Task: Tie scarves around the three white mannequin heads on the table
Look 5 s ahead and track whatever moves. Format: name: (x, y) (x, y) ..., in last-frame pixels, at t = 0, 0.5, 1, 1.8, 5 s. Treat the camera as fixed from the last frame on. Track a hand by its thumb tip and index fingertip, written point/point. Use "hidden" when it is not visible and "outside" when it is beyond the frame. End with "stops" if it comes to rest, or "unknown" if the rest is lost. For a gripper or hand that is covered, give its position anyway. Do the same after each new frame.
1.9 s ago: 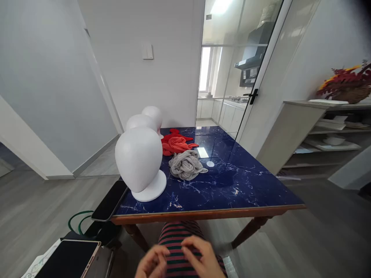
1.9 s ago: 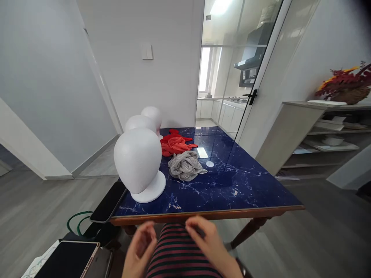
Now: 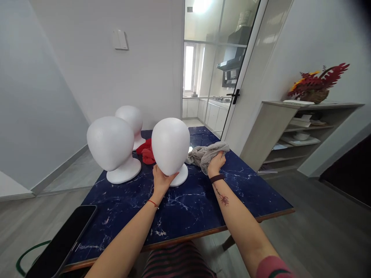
gray scarf: (208, 155) (201, 183) (184, 261) (172, 176) (170, 203)
left hand: (177, 172)/(164, 161) (179, 200)/(168, 184) (163, 257)/(183, 248) (118, 212)/(123, 206) unknown

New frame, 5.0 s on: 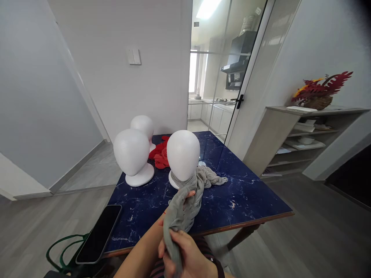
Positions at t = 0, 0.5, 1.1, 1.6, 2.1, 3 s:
gray scarf: (188, 205) (190, 205) (240, 190) (204, 189) (209, 196) (184, 212)
right hand: (170, 225)/(161, 232) (182, 261)/(165, 259) (269, 162)/(252, 156) (186, 122)/(189, 124) (223, 174)/(225, 182) (173, 233)/(161, 258)

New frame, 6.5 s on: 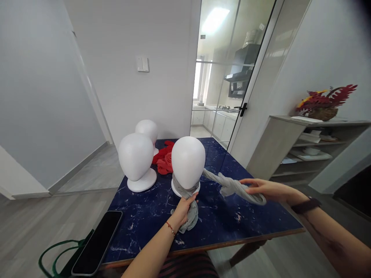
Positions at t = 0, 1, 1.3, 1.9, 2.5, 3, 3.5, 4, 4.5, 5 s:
gray scarf: (200, 189) (204, 213) (198, 221) (185, 208) (185, 208) (186, 206) (187, 207) (191, 208) (187, 215) (183, 212)
left hand: (197, 195)/(196, 190) (197, 195)/(197, 190) (194, 201)/(193, 195) (173, 201)/(178, 200) (180, 207)/(181, 205) (187, 212)/(189, 212) (189, 212)/(191, 210) (192, 219)/(197, 214) (184, 211)/(184, 201) (175, 206)/(175, 210)
right hand: (247, 189)/(238, 183) outside/(218, 268) (205, 231)/(201, 220) (188, 206)/(186, 208) (173, 221)/(166, 220) (172, 237)/(173, 242) (172, 235)/(174, 241) (193, 205)/(196, 200) (194, 202)/(194, 203) (192, 204)/(193, 201)

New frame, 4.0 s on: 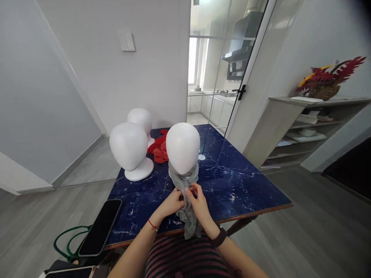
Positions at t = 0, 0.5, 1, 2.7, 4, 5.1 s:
gray scarf: (187, 193) (183, 200) (179, 198) (188, 195) (187, 189) (186, 185)
left hand: (188, 203)/(193, 198) (180, 196)/(180, 187) (171, 193)/(172, 196) (181, 195)/(179, 183) (183, 187)/(185, 188) (185, 184)/(184, 182)
right hand: (188, 190)/(192, 186) (190, 187)/(190, 188) (188, 189)/(189, 187) (195, 192)/(191, 192) (191, 189)/(187, 181) (192, 185)/(193, 178)

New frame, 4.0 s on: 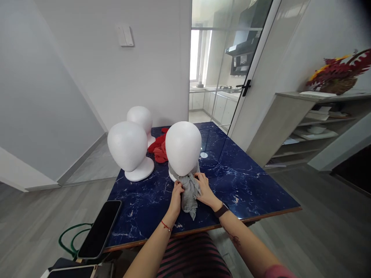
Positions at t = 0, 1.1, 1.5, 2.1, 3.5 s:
left hand: (184, 189)/(185, 189) (186, 186)/(185, 183) (182, 188)/(182, 186) (182, 194)/(179, 187) (174, 197)/(178, 194)
right hand: (192, 190)/(188, 181) (193, 186)/(194, 179) (200, 180)/(197, 175) (195, 179)/(193, 175) (191, 185)/(190, 180)

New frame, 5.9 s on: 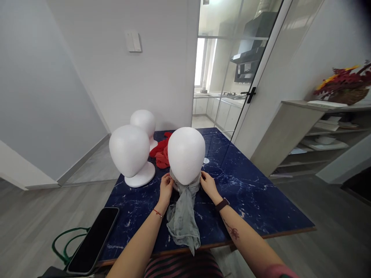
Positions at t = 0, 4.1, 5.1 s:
gray scarf: (184, 207) (212, 144) (212, 144)

